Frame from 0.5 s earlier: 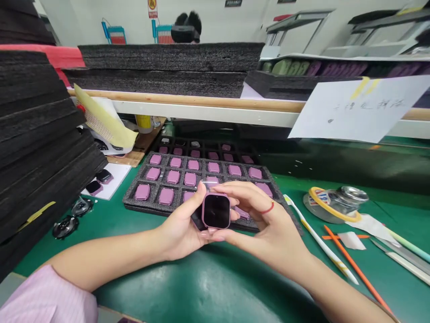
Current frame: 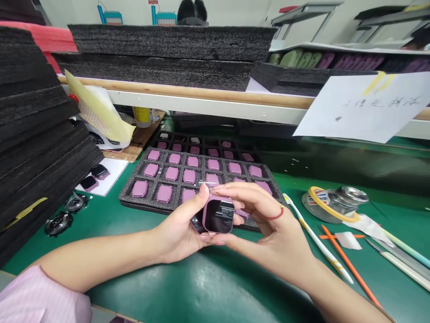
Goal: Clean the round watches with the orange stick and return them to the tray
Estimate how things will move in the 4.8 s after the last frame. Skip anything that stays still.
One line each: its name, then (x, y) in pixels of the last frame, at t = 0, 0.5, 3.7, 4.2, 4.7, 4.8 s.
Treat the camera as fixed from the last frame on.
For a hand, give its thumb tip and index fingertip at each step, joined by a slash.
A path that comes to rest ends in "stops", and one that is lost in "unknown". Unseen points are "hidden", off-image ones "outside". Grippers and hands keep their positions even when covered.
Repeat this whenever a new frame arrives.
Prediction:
purple square smartwatch: (219, 215) (219, 214) hidden (218, 182) (224, 188) (236, 168)
purple square smartwatch: (198, 222) (199, 222) hidden hidden (188, 189) (190, 196)
right hand: (210, 236)/(214, 192) (264, 243)/(233, 227) unknown

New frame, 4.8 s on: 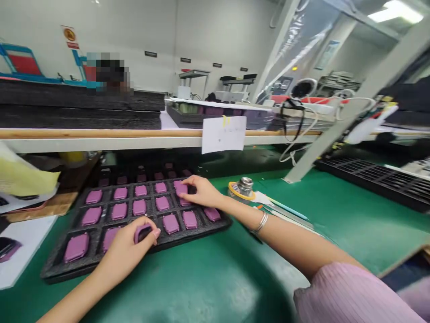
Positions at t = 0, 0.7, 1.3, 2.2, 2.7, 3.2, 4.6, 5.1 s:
purple square smartwatch: (143, 233) (143, 236) (149, 238) (147, 249) (146, 250) (145, 249) (155, 236) (157, 173)
left hand: (160, 227)/(154, 236) (160, 231)/(157, 240) (146, 214)/(158, 229) (132, 219)/(165, 232) (129, 222)/(165, 234) (131, 224)/(164, 236) (139, 221)/(155, 240) (160, 245)/(162, 242)
right hand: (178, 192)/(178, 183) (175, 168)/(177, 164) (144, 264)/(149, 241) (149, 270)/(142, 229) (150, 269)/(139, 229) (184, 259)/(161, 253) (158, 246)/(148, 223) (150, 171)/(150, 166)

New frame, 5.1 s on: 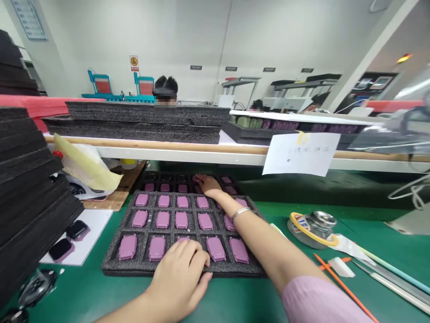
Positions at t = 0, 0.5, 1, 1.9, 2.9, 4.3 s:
purple square smartwatch: hidden hidden hidden hidden (226, 250) (246, 286)
purple square smartwatch: hidden hidden hidden hidden (215, 246) (232, 285)
purple square smartwatch: hidden hidden hidden hidden (203, 244) (218, 288)
right hand: (191, 180)/(192, 174) (176, 177)/(174, 172) (173, 176)/(173, 170) unknown

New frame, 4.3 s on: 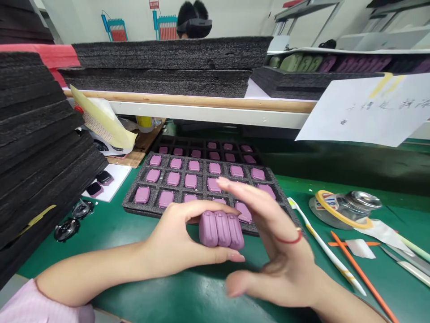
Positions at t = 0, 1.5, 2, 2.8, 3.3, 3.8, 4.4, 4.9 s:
purple square smartwatch: (235, 231) (233, 230) (231, 225) (237, 227) (215, 218) (210, 219) (209, 223) (211, 223)
purple square smartwatch: (222, 229) (221, 223) (219, 224) (224, 223) (199, 220) (193, 221) stops
purple square smartwatch: (209, 229) (209, 221) (206, 225) (211, 220) (190, 220) (185, 223) stops
clear protective screen film: hidden hidden hidden hidden hidden hidden (210, 223) (230, 209)
left hand: (246, 257)/(239, 217) (241, 232)/(236, 227) (235, 244)/(238, 209) (246, 277)/(216, 174) (214, 193)/(230, 210) (203, 189)/(226, 210) (206, 194)/(224, 216) (206, 191)/(225, 212)
right hand: (222, 274)/(227, 182) (207, 236)/(231, 172) (241, 246)/(243, 165) (202, 237)/(231, 164) (213, 229)/(222, 224) (212, 243)/(216, 195) (209, 245)/(208, 201) (240, 234)/(229, 224)

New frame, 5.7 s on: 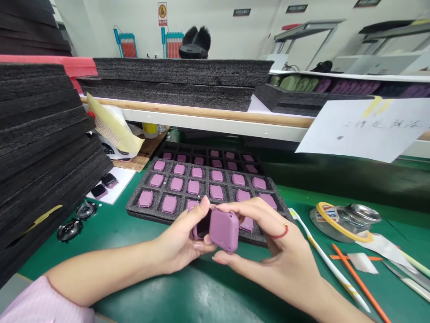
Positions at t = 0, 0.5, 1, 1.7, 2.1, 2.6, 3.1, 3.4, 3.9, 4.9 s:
purple square smartwatch: (224, 230) (224, 214) (200, 148) hidden hidden hidden hidden hidden hidden hidden
purple square smartwatch: (204, 224) (205, 226) (208, 230) (204, 210) (213, 223) (214, 223) (212, 220) (220, 226) (216, 218) hidden
purple square smartwatch: (196, 231) (197, 232) (198, 237) (189, 218) (194, 228) (194, 228) (193, 226) (199, 226) (197, 225) (211, 218)
clear protective screen film: hidden hidden (209, 230) (205, 210) (252, 198) (237, 194) hidden hidden hidden hidden
left hand: (219, 199)/(224, 225) (217, 200)/(218, 217) (223, 205)/(221, 225) (204, 184)/(214, 205) (208, 187)/(229, 215) (210, 188)/(229, 215) (213, 190)/(227, 216) (213, 191)/(219, 225) (217, 191)/(218, 213) (219, 193)/(229, 219)
right hand: (211, 244)/(214, 209) (219, 221)/(217, 196) (191, 145)/(192, 140) (203, 224)/(211, 221) (277, 189)/(276, 201) (245, 208)/(243, 204) unknown

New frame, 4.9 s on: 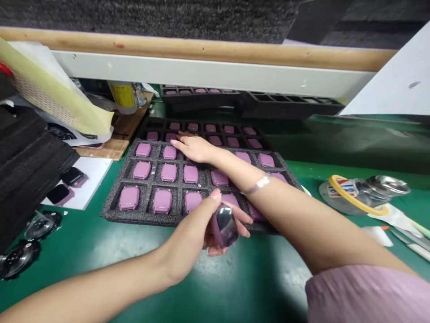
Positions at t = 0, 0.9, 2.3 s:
purple square smartwatch: (224, 226) (231, 220) (240, 237)
left hand: (237, 190)/(249, 223) (221, 174)/(249, 205) (240, 196)/(255, 234)
right hand: (171, 141)/(172, 142) (274, 188)/(289, 201) (240, 271)/(238, 257)

